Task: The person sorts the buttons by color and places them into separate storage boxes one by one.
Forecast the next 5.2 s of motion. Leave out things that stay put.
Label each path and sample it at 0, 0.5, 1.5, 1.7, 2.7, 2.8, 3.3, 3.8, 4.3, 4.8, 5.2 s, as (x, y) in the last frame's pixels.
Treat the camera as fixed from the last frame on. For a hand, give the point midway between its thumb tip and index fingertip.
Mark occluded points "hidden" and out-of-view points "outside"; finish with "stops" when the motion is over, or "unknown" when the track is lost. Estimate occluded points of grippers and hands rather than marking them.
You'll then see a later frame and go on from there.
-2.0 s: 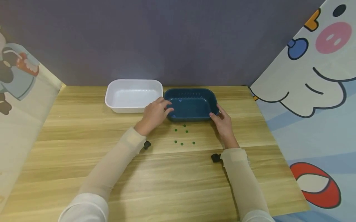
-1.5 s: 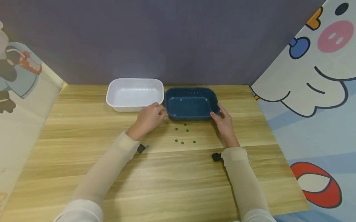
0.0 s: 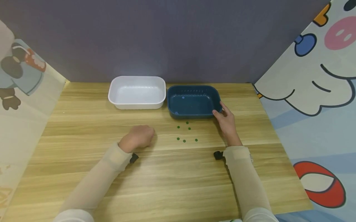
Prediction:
small blue button: hidden hidden hidden hidden (161, 133) (161, 133) (165, 125) (169, 118) (171, 114) (174, 110) (175, 108)
left hand: (148, 144) (147, 144) (152, 138) (153, 137) (163, 135) (163, 135) (167, 127) (171, 120) (173, 115) (176, 111) (178, 108)

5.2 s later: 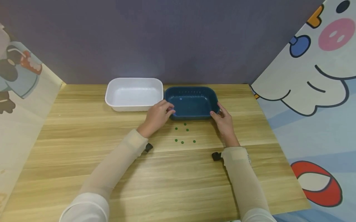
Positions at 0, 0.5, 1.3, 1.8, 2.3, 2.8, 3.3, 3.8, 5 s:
left hand: (175, 110) (173, 109) (172, 112) (168, 119) (166, 121) (158, 124) (152, 126) (145, 131) (127, 138)

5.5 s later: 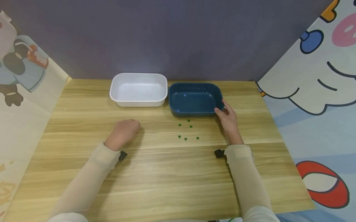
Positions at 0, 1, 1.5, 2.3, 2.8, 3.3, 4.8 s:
left hand: (133, 134) (133, 133) (144, 125) (169, 109) (176, 105) (179, 105) (175, 112)

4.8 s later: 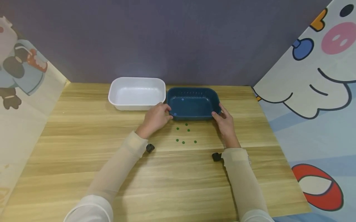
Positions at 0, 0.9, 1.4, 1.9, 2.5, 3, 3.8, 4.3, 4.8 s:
dark teal storage box: (193, 104) (192, 101) (192, 97) (191, 94) stops
white storage box: (137, 94) (137, 94) (137, 94) (137, 94) (137, 94) (137, 94) (136, 93) (135, 97) (134, 103)
left hand: (173, 114) (174, 111) (174, 107) (173, 104) (168, 99) (103, 91) (114, 96) (113, 100) (112, 107)
right hand: (219, 108) (217, 104) (216, 100) (215, 97) (215, 96) (217, 95) (199, 122) (189, 125) (187, 125)

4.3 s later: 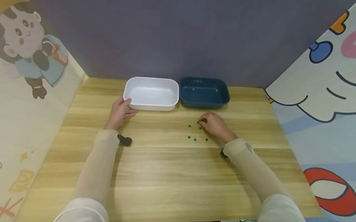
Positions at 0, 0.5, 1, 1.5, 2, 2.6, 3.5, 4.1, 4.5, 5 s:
white storage box: (151, 94) (150, 99) (150, 105) stops
small green button: (198, 122) (198, 123) (198, 124) hidden hidden hidden hidden (172, 113) stops
left hand: (130, 96) (128, 102) (127, 108) stops
right hand: (201, 123) (200, 123) (200, 124) (201, 126) (202, 125) (194, 114) (178, 103) (175, 101) (185, 110) (191, 127)

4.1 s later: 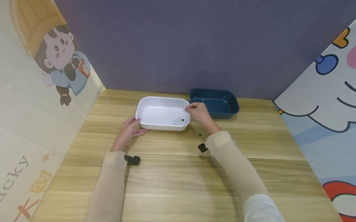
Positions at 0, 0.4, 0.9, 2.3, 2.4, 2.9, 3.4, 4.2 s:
small green button: (200, 135) (200, 135) hidden hidden hidden hidden (201, 134) (200, 125)
right hand: (187, 109) (196, 117) (202, 134) (203, 136) (203, 136) (203, 136) (202, 132) (201, 124)

